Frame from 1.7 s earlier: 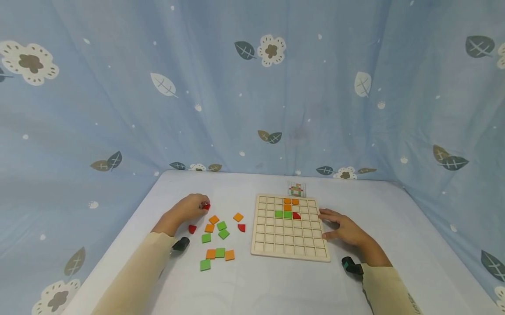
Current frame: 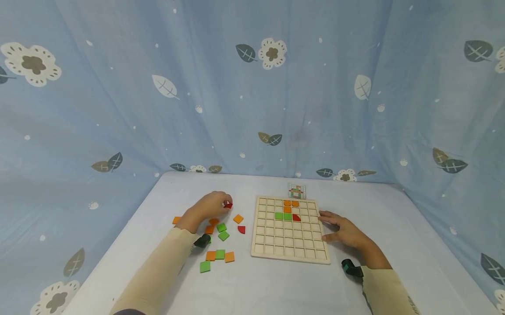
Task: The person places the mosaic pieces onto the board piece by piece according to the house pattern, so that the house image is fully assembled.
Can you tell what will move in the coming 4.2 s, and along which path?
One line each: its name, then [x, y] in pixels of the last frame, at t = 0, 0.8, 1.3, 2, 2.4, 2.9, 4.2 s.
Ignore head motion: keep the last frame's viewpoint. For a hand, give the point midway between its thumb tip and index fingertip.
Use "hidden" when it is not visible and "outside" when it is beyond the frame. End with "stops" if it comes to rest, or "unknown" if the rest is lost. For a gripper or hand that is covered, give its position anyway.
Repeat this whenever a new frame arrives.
red quarter-circle tile: [228, 206] [246, 207] [254, 208] [264, 211] [269, 213] stops
left hand: [227, 209] [245, 210] [254, 212] [265, 217] [269, 218] [272, 220] [267, 217]

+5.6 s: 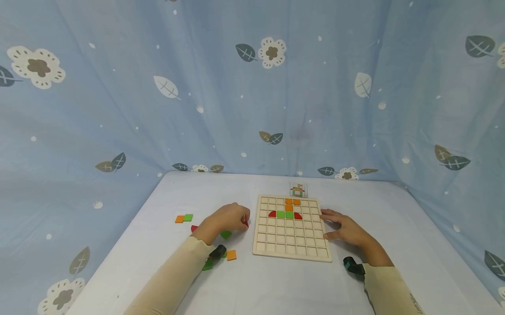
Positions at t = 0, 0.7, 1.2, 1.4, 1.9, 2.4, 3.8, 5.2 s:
red quarter-circle tile: [245, 225] [247, 222] [251, 220] [253, 219] [257, 217] [260, 217] [264, 218] [264, 220]
left hand: [244, 229] [246, 228] [250, 226] [251, 225] [256, 224] [260, 223] stops

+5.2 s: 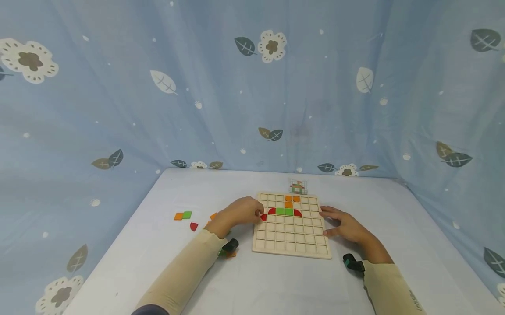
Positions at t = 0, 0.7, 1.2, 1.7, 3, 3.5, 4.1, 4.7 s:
orange square tile: hidden [240, 212] [240, 212] [241, 212] [256, 211] [266, 212] [270, 214] [272, 216]
left hand: [260, 221] [236, 218] [230, 215] [240, 214] [256, 215] [266, 218] [271, 219] [272, 220]

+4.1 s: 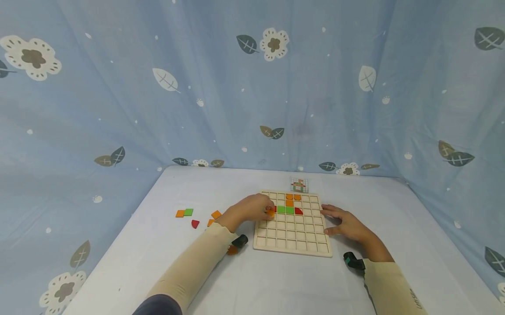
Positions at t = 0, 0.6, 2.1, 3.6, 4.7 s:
left hand: [272, 217] [273, 218] [262, 214] [218, 215] [215, 217]

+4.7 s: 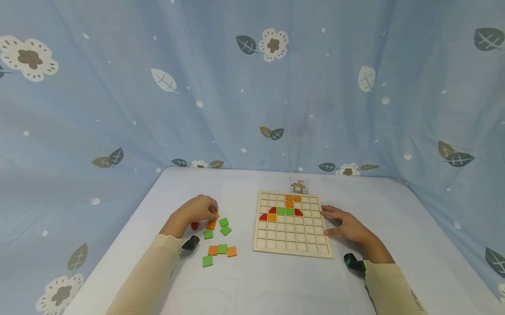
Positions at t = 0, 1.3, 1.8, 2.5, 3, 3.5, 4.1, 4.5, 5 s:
orange square tile: [215, 214] [238, 210] [247, 210] [261, 210] [272, 211] [278, 212] [282, 214] stops
left hand: [214, 218] [238, 215] [248, 215] [262, 215] [272, 217] [279, 219] [284, 219] stops

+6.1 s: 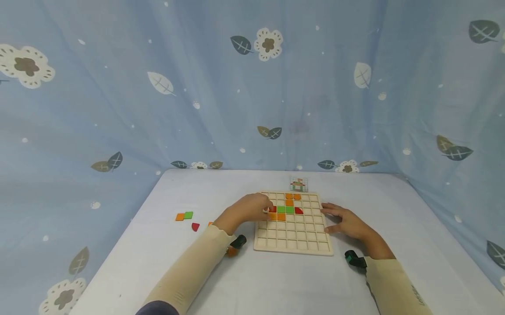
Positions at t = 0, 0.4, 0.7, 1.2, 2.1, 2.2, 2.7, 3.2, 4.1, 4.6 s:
orange square tile: [211, 226] [211, 226] [211, 226] [211, 226] [212, 226] [211, 226] [212, 223] [220, 218] [242, 214] [255, 210]
left hand: [270, 217] [258, 216] [249, 216] [228, 220] [209, 228] [209, 229] [211, 228] [219, 222] [241, 220] [255, 217]

